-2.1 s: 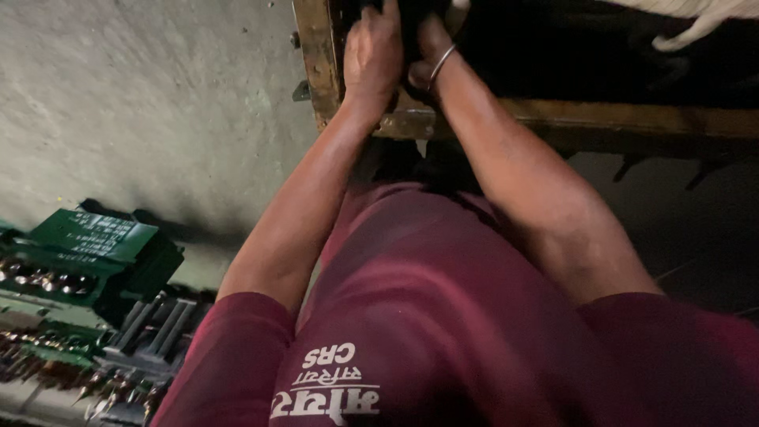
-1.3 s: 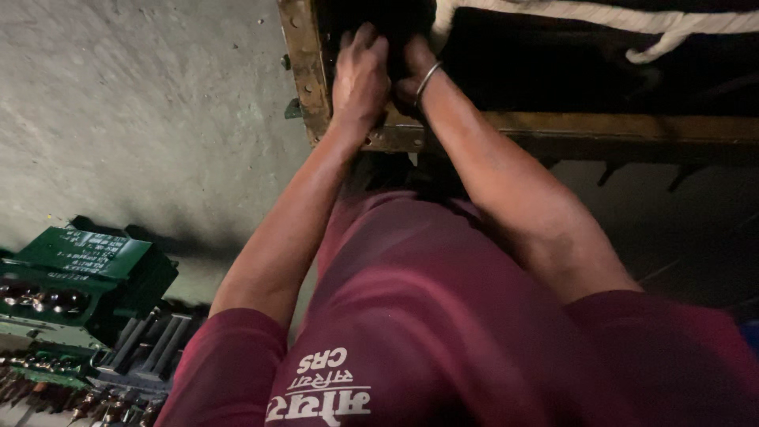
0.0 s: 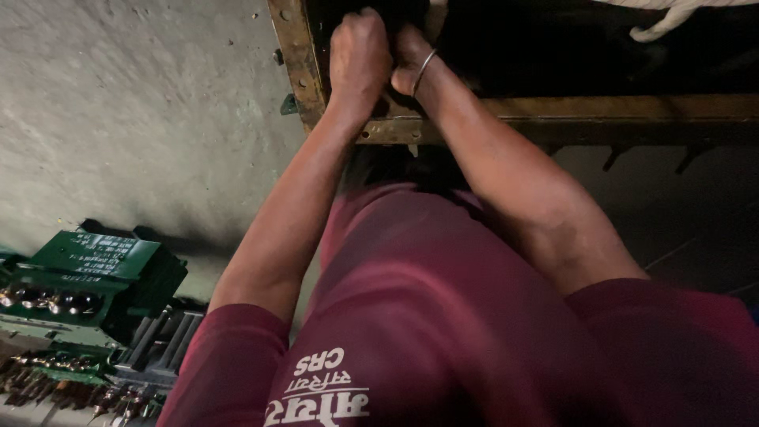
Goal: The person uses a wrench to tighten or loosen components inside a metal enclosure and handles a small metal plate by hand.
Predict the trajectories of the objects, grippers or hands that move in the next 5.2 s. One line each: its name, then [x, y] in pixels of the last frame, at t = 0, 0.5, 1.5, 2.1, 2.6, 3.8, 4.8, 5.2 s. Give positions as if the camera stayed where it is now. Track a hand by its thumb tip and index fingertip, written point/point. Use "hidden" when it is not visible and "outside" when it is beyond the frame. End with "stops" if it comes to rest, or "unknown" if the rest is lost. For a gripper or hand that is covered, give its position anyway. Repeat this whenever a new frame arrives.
left hand: [370, 37]/[368, 30] [369, 27]/[369, 33] [370, 47]/[369, 32] [367, 50]/[374, 21] [366, 42]/[365, 16] [381, 28]/[375, 15] [393, 36]/[392, 16] [394, 29]/[394, 11]

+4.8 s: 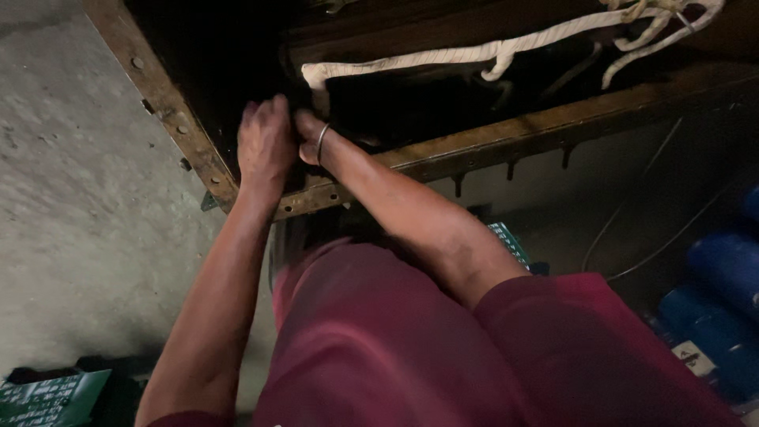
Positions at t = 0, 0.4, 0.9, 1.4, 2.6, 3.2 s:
left hand: [283, 124]/[277, 110] [283, 118]/[278, 105] [277, 120]/[269, 110] [270, 120]/[268, 112] [274, 125]/[263, 94] [274, 126]/[267, 102]

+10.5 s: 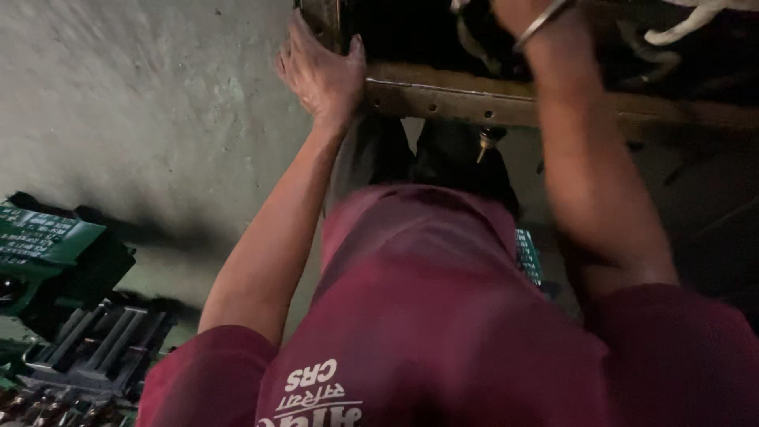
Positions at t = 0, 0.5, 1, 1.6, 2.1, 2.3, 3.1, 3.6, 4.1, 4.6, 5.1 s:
left hand: [353, 40]/[292, 11] [345, 31]/outside [346, 30]/outside [335, 16]/outside [313, 14]/outside [328, 21]/outside [328, 19]/outside [319, 23]/outside [298, 42]/outside [293, 40]/outside [329, 11]/outside

